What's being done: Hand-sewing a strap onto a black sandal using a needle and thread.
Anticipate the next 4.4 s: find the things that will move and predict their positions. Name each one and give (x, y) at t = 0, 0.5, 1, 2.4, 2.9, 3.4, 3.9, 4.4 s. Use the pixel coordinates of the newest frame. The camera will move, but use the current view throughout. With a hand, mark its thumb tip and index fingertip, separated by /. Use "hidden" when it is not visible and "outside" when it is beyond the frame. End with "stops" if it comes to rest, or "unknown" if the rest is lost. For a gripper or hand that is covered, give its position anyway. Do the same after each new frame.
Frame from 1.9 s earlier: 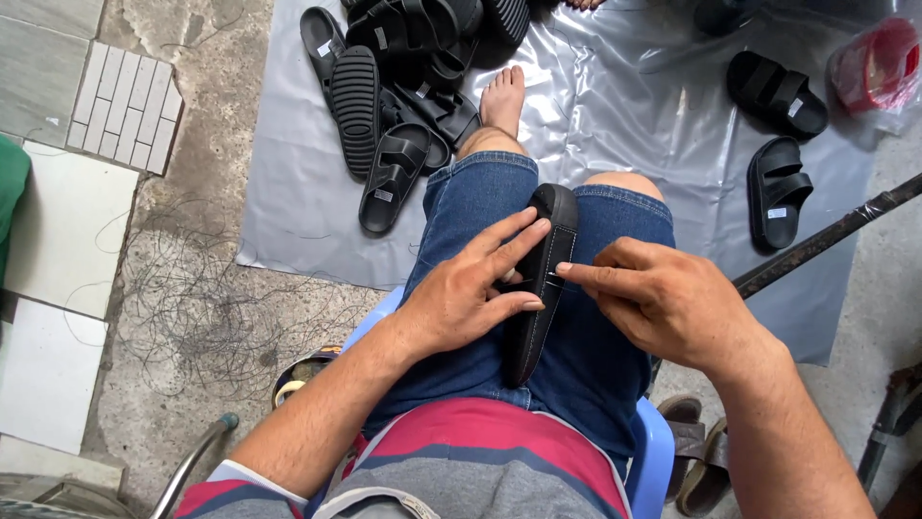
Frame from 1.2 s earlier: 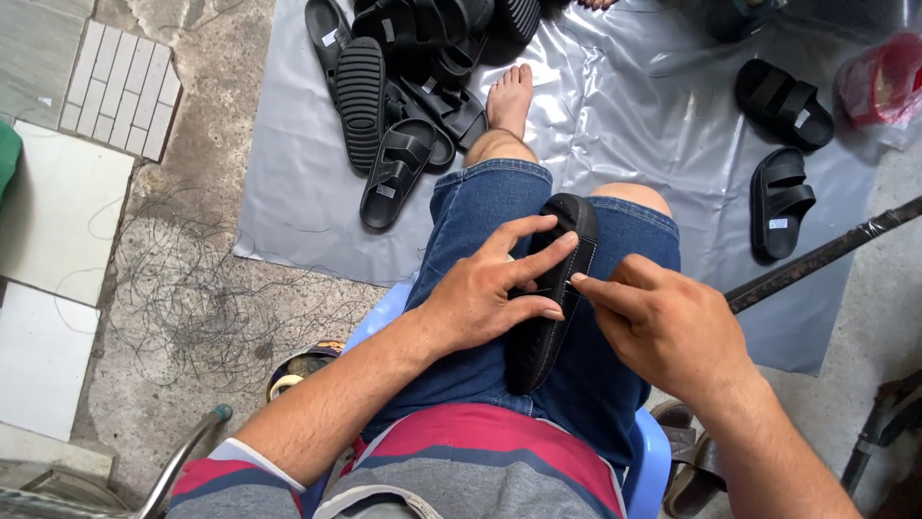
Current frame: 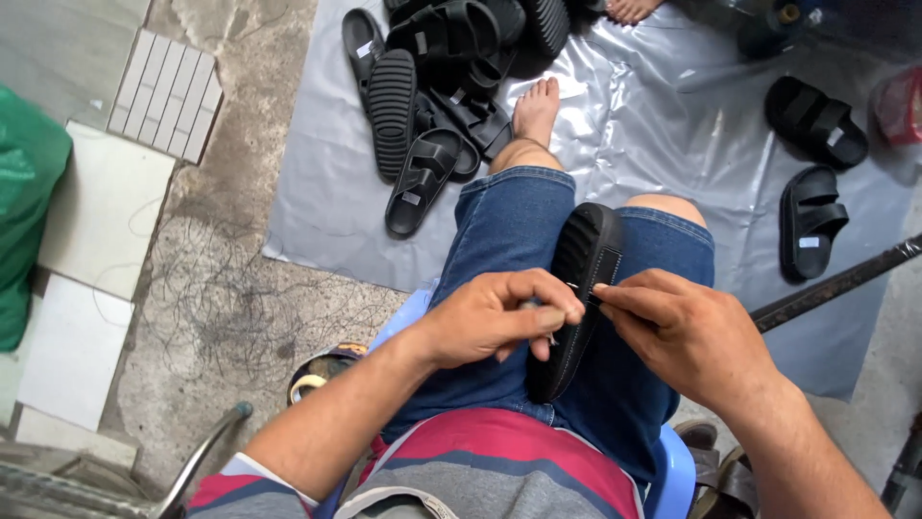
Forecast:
sewing awl needle: (585, 290) (602, 294) (620, 298) (601, 292) (609, 291) (623, 297) (595, 286) (598, 287)
thin sewing thread: (556, 330) (589, 321) (619, 313) (574, 320) (580, 307) (587, 294) (602, 307) hidden
left hand: (559, 316)/(573, 318) (547, 303)/(606, 269) (598, 308)/(605, 295) (542, 319)/(546, 311) (554, 310)/(570, 273) (431, 217)/(425, 213) (568, 313)/(587, 240) (580, 311)/(596, 242)
right hand: (613, 313)/(599, 289) (631, 341)/(593, 287) (671, 341)/(634, 292) (602, 293)/(602, 283) (613, 297)/(607, 283) (658, 332)/(627, 289) (640, 307)/(598, 280) (636, 314)/(604, 279)

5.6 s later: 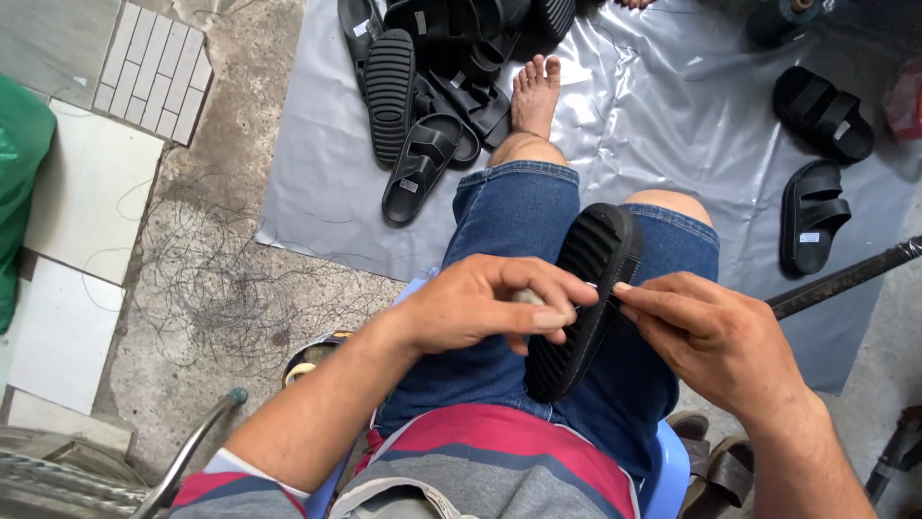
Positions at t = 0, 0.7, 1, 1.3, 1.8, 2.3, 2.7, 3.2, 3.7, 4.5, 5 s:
sewing awl needle: (605, 290) (671, 291) (685, 320) (628, 306) (619, 305) (610, 304) (633, 289) (649, 292) (609, 285) stops
thin sewing thread: hidden (632, 295) (644, 312) (623, 316) (624, 328) (573, 300) (560, 291) (545, 281) (605, 297) (575, 288) (576, 287)
left hand: (553, 319)/(564, 320) (595, 312)/(619, 269) (626, 312)/(623, 302) (600, 316)/(604, 305) (581, 344)/(582, 336) (564, 332)/(567, 331) (583, 352)/(593, 272) (443, 193)/(448, 230) (582, 313)/(599, 242) stops
right hand: (632, 314)/(617, 287) (730, 337)/(689, 288) (686, 363)/(683, 279) (645, 306)/(628, 333) (864, 317)/(864, 370) (625, 292)/(623, 284) (627, 283)/(623, 274) (687, 333)/(659, 292) (656, 311)/(615, 281) (650, 309)/(614, 275) (637, 295)/(610, 279)

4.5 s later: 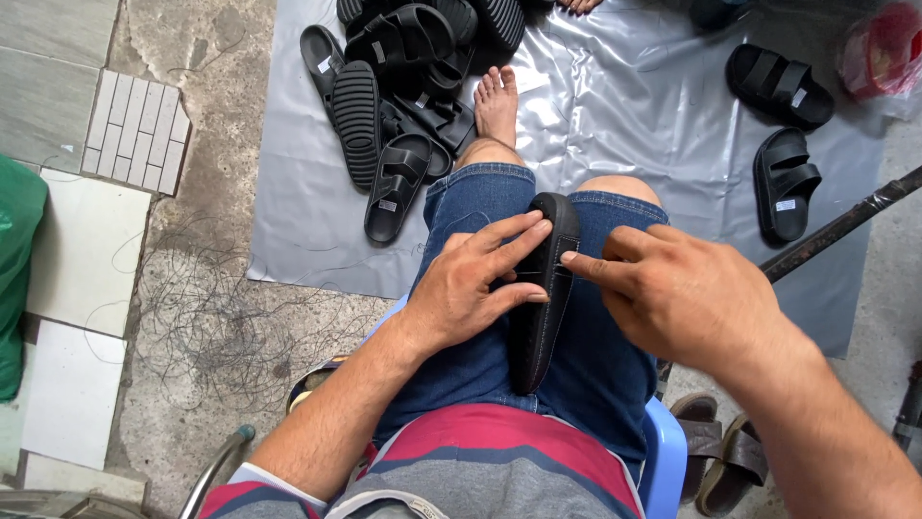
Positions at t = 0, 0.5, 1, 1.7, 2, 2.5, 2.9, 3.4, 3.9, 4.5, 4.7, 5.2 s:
sewing awl needle: (562, 264) (557, 263) (556, 261) (569, 262) (564, 262) (623, 262) (618, 280) (576, 283) (578, 273) (580, 261) stops
thin sewing thread: (532, 274) (533, 273) (534, 272) (548, 268) (552, 263) (597, 277) (595, 270) (568, 281) (569, 286) (538, 267) (529, 266) (509, 263)
left hand: (541, 296)/(546, 227) (544, 297)/(545, 224) (555, 295)/(547, 216) (533, 267)/(541, 257) (537, 277)/(573, 237) (545, 270)/(572, 232) (573, 280)/(576, 269) (550, 301)/(557, 295) (520, 290)/(532, 251) (534, 315)/(539, 249) (511, 280)/(538, 245) (412, 211)/(408, 180)
right hand: (605, 285)/(569, 258) (591, 273)/(561, 260) (585, 269)/(571, 259) (600, 283)/(581, 260) (591, 284)/(575, 256) (680, 301)/(636, 253) (599, 302)/(612, 211) (585, 300)/(589, 286) (624, 286)/(608, 245) (582, 259)/(575, 249) (580, 261)/(570, 251) (622, 289)/(587, 250)

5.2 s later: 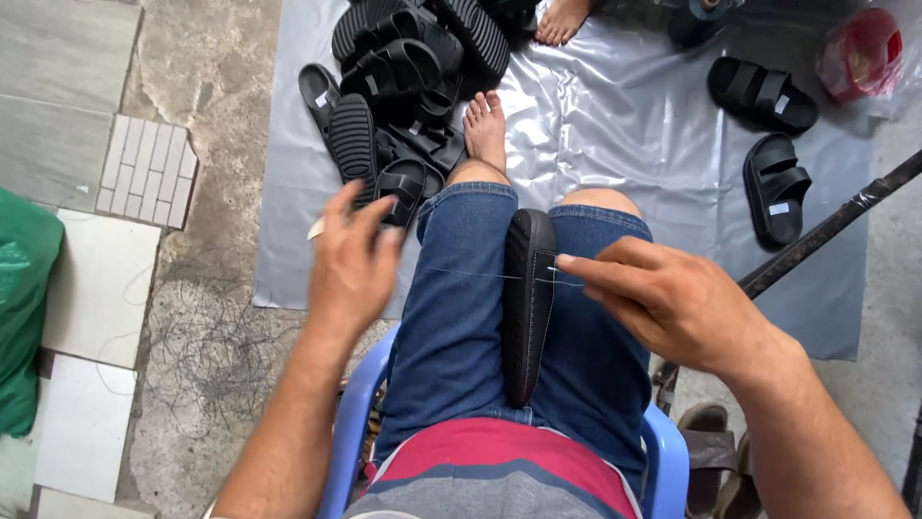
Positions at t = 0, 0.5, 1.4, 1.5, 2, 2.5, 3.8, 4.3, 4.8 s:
sewing awl needle: (555, 268) (541, 267) (531, 268) (530, 266) (547, 267) (539, 267) (560, 280) (558, 270) (555, 261)
thin sewing thread: (490, 275) (540, 276) (523, 283) (521, 283) (512, 287) (518, 274) (553, 283) (559, 284) (542, 272)
left hand: (395, 231)/(392, 202) (522, 297)/(526, 228) (518, 296)/(519, 232) (524, 295)/(521, 230) (480, 301)/(484, 300) (500, 274)/(497, 255) (545, 313)/(544, 302) (511, 302)/(526, 268) (414, 312)/(458, 332)
right hand: (598, 295)/(561, 260) (588, 285)/(542, 263) (561, 275)/(536, 266) (560, 275)/(534, 263) (579, 282)/(560, 265) (571, 289)/(552, 265) (568, 281)/(572, 273) (662, 247)/(650, 207) (555, 263)/(554, 253)

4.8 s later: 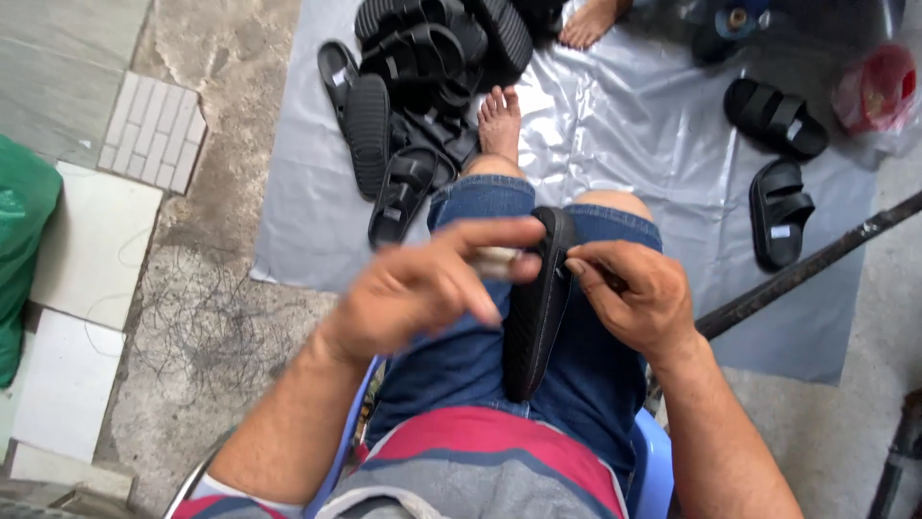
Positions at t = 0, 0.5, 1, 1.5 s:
left hand: (449, 295)/(488, 319) (515, 285)/(547, 251) (513, 265)/(526, 210) (534, 280)/(550, 223)
right hand: (573, 265)/(573, 255) (577, 271)/(576, 262) (598, 298)/(570, 253) (603, 279)/(559, 253)

